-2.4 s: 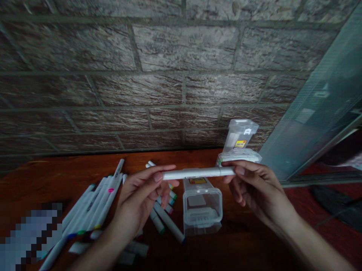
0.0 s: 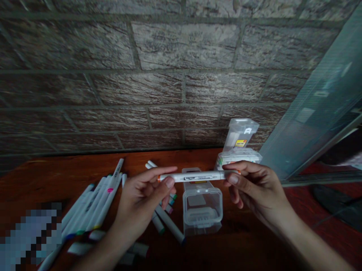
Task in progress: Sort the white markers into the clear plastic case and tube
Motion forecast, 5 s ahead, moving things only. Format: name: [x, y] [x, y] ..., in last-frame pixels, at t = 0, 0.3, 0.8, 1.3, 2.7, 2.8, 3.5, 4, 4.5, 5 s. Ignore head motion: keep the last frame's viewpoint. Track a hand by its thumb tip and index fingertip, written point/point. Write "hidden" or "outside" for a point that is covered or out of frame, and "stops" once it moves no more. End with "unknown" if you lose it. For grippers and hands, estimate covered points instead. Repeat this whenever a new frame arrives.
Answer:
white marker with orange ends: [199, 177] [200, 180] [200, 183] [200, 186] [198, 175] stops
left hand: [173, 178]/[176, 169] [181, 184]/[180, 179] [182, 186]/[180, 181] [184, 189]/[180, 185] [168, 175]/[175, 168] [167, 174]/[174, 167] [163, 174]/[174, 166] stops
right hand: [229, 176]/[226, 169] [223, 181]/[226, 176] [220, 184]/[225, 180] [217, 189]/[220, 180] [233, 171]/[223, 167] [234, 170]/[222, 165] [237, 168]/[224, 163] [237, 167]/[223, 162] stops

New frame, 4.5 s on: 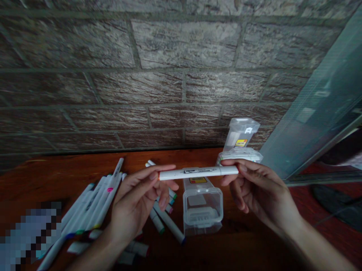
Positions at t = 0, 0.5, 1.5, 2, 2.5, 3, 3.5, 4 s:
white marker with orange ends: [198, 172] [198, 172] [200, 174] [200, 174] [201, 174] [199, 180] [199, 177] [199, 181]
left hand: [161, 173]/[173, 164] [162, 173]/[173, 164] [174, 178]/[175, 169] [177, 181]/[177, 171] [177, 181]/[177, 172] [181, 184]/[179, 179] [179, 181]/[180, 176] [181, 186]/[178, 182]
right hand: [238, 165]/[225, 162] [238, 165]/[226, 163] [223, 176]/[222, 168] [223, 175]/[221, 168] [226, 172]/[224, 175] [215, 183]/[216, 177] [220, 176]/[221, 172] [217, 182]/[222, 178]

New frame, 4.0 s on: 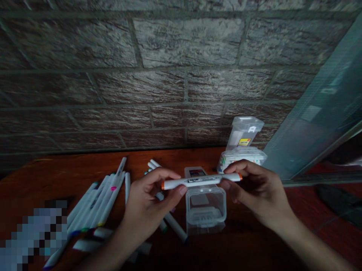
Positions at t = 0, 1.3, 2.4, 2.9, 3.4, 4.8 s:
white marker with orange ends: [201, 181] [202, 181] [203, 171] [204, 171] stops
left hand: [184, 185]/[181, 181] [184, 186]/[181, 182] [169, 172]/[177, 163] [167, 173]/[177, 162] [165, 173]/[175, 163] [169, 175]/[179, 166]
right hand: [220, 181]/[225, 177] [221, 181]/[227, 179] [240, 167]/[228, 160] [244, 166]/[231, 158] [247, 171]/[232, 162] [246, 170]/[233, 163]

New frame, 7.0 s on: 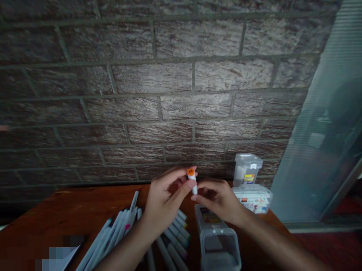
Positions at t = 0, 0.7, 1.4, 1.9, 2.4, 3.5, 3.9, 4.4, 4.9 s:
white marker with orange ends: [193, 182] [193, 181] [204, 192] [202, 194] [201, 192] [205, 180] [200, 193] [193, 196] [196, 199]
left hand: [194, 182]/[197, 173] [192, 178]/[197, 172] [201, 197]/[207, 186] [199, 197]/[206, 188] [201, 198]/[206, 188] [192, 187]/[194, 184] [199, 191]/[200, 194] [193, 188]/[198, 188] [195, 190]/[200, 189]
right hand: [192, 199]/[192, 196] [190, 202]/[191, 199] [195, 184]/[193, 179] [195, 186]/[193, 181] [196, 185]/[193, 179] [208, 185]/[210, 179] [198, 203]/[197, 194] [201, 205]/[196, 192] [203, 212]/[196, 193]

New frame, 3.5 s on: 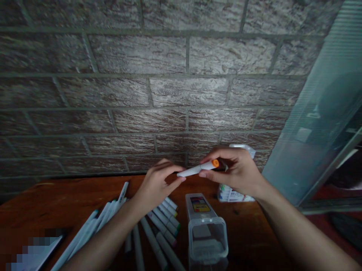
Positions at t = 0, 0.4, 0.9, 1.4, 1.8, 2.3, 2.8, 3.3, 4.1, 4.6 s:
white marker with orange ends: [197, 169] [190, 182] [183, 185] [186, 188] [191, 180] [192, 163] [191, 167] [193, 160] [193, 159] [207, 167]
left hand: [183, 176]/[186, 173] [190, 180]/[191, 183] [184, 178]/[189, 177] [186, 179]/[191, 178] [187, 178]/[189, 176] [182, 171]/[181, 162] [181, 173]/[183, 165] [175, 166]/[178, 160] [176, 166]/[176, 162] [184, 171]/[185, 165]
right hand: [200, 174]/[201, 167] [188, 192]/[187, 183] [190, 194]/[185, 180] [192, 201]/[185, 181] [193, 194]/[185, 184] [211, 165]/[210, 160] [206, 169]/[204, 165] [211, 162]/[211, 155] [211, 161]/[211, 155] [233, 167]/[229, 161]

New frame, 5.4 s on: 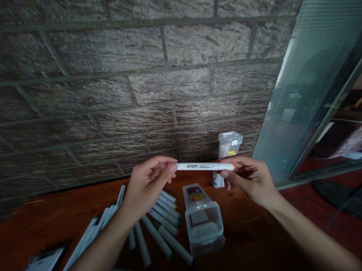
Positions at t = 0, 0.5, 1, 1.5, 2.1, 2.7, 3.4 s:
white marker with orange ends: [205, 166] [211, 173] [205, 202] [198, 242] [191, 228] [195, 228] [193, 226]
left hand: [176, 165]/[178, 164] [178, 168]/[181, 169] [191, 191]/[193, 190] [198, 216]/[203, 207] [196, 215]/[203, 213] [198, 213]/[204, 207] [197, 213]/[201, 204]
right hand: [221, 174]/[220, 165] [227, 182]/[226, 172] unknown

